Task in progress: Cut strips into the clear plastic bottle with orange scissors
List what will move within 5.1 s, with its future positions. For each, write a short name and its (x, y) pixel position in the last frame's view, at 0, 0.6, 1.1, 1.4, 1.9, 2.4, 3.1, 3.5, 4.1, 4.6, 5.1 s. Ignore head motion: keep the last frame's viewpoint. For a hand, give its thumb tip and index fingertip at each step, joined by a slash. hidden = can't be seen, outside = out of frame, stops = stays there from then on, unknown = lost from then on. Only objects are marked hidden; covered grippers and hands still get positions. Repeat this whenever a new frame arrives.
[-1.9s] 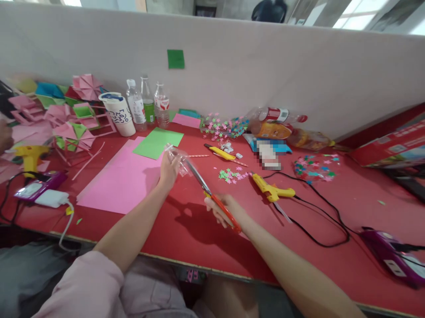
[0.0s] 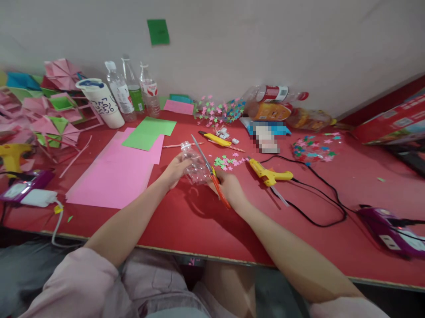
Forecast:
clear plastic bottle top section: (195, 164) (168, 148) (166, 148) (171, 149) (173, 150) (172, 150) (170, 149) (174, 149) stops
orange-handled scissors: (213, 176) (209, 182) (206, 185) (205, 185) (205, 186) stops
left hand: (198, 157)/(195, 155) (167, 135)/(166, 140) (165, 136)/(165, 141) (169, 137)/(169, 143) (169, 139)/(170, 143) (170, 137)/(168, 144) (168, 137)/(167, 143) (172, 137)/(168, 142) (170, 136)/(167, 140) (174, 138)/(169, 139) (172, 139)/(170, 143)
right hand: (204, 179)/(216, 184) (196, 192)/(219, 196) (194, 191)/(212, 201) (194, 192)/(209, 202) (193, 193)/(209, 201) (194, 192)/(209, 202) (192, 191)/(209, 200) (192, 191)/(207, 201) stops

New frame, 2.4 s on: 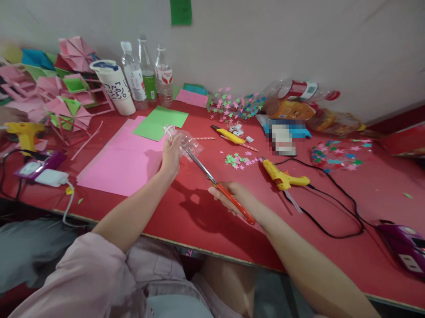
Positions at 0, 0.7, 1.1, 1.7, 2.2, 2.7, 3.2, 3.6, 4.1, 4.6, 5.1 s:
right hand: (204, 188)/(218, 200) (202, 187)/(219, 198) (202, 187)/(217, 199) (201, 186)/(216, 198) (203, 182)/(213, 199) (201, 184)/(214, 199) (202, 183)/(214, 200) (207, 182)/(215, 204) (207, 181)/(211, 203) (203, 181)/(209, 201) (200, 182)/(213, 199)

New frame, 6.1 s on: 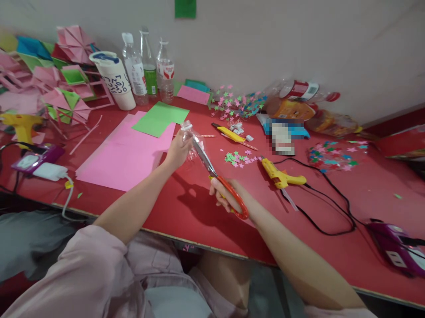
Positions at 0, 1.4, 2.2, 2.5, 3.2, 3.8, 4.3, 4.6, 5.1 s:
clear plastic bottle top section: (193, 143) (197, 149) (195, 150) (188, 143) (208, 154) (206, 154) (206, 151) (202, 154) (188, 141)
orange-handled scissors: (216, 176) (218, 176) (215, 175) (221, 170) (240, 158) (235, 159) (239, 153) (229, 159) (223, 162)
left hand: (196, 135)/(191, 136) (195, 146)/(195, 138) (193, 143)/(194, 136) (191, 134)/(186, 131) (209, 159)/(209, 147) (203, 146)/(205, 145) (201, 147)/(203, 141) (206, 148)/(201, 143) (191, 131)/(187, 134)
right hand: (205, 176)/(213, 194) (206, 174)/(217, 192) (206, 173)/(212, 194) (208, 170)/(216, 185) (224, 156)/(228, 169) (221, 157)/(227, 169) (221, 150)/(227, 164) (214, 158)/(222, 171) (212, 169)/(225, 176)

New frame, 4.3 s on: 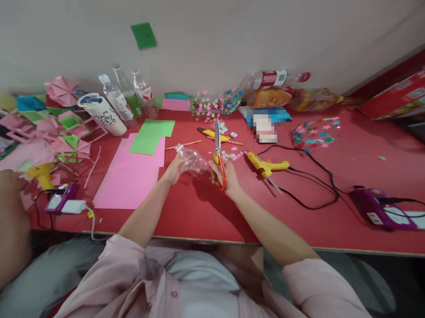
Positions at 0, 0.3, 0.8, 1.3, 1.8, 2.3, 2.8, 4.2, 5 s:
clear plastic bottle top section: (193, 161) (190, 164) (176, 155) (172, 156) (167, 154) (167, 154) (167, 153) (173, 155) (171, 154)
orange-handled scissors: (220, 157) (212, 164) (207, 169) (215, 177) (210, 181) (208, 181) (212, 179) (206, 182) (203, 182)
left hand: (188, 158)/(189, 151) (191, 159)/(188, 154) (176, 147)/(175, 148) (169, 145)/(172, 148) (165, 145)/(166, 148) (164, 145)/(165, 148) (162, 145)/(163, 148) (169, 147)/(170, 149) (168, 147)/(168, 148)
right hand: (204, 159)/(213, 168) (198, 167)/(210, 175) (197, 179)/(212, 179) (208, 185)/(226, 190) (199, 188)/(217, 193) (199, 188)/(215, 193) (202, 189)/(220, 189) (196, 190)/(211, 195) (193, 189)/(212, 193)

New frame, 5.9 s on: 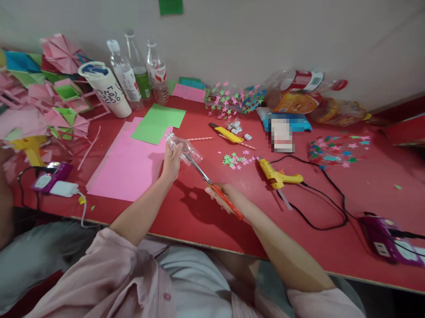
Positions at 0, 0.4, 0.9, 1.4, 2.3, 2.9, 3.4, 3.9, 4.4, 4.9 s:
clear plastic bottle top section: (184, 149) (183, 149) (189, 152) (188, 152) (191, 154) (192, 155) (191, 154) (193, 156) (192, 156) (180, 147)
left hand: (181, 140)/(177, 142) (180, 138)/(177, 140) (188, 141)/(183, 144) (186, 141)/(182, 143) (189, 144)/(188, 145) (191, 148)/(188, 140) (189, 150)/(185, 138) (191, 153)/(189, 144) (194, 151)/(188, 143) (180, 141)/(177, 140)

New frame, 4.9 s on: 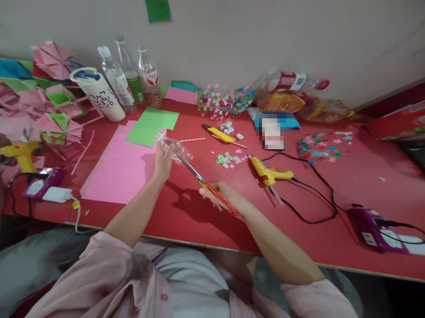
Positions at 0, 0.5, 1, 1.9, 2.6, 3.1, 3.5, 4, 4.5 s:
clear plastic bottle top section: (174, 148) (194, 162) (194, 163) (183, 154) (172, 149) stops
orange-handled scissors: (204, 183) (216, 168) (217, 168) (217, 174) (207, 183) stops
left hand: (174, 142)/(170, 141) (196, 169)/(195, 154) (194, 160)/(196, 154) (187, 148)/(183, 148) (178, 143)/(173, 142) stops
right hand: (193, 190)/(209, 198) (201, 169)/(211, 179) (201, 168)/(211, 178) (202, 177)/(216, 185) (196, 190)/(217, 195) (196, 191)/(211, 197) (196, 189)/(211, 196) (195, 191)/(212, 197) (195, 187)/(210, 196)

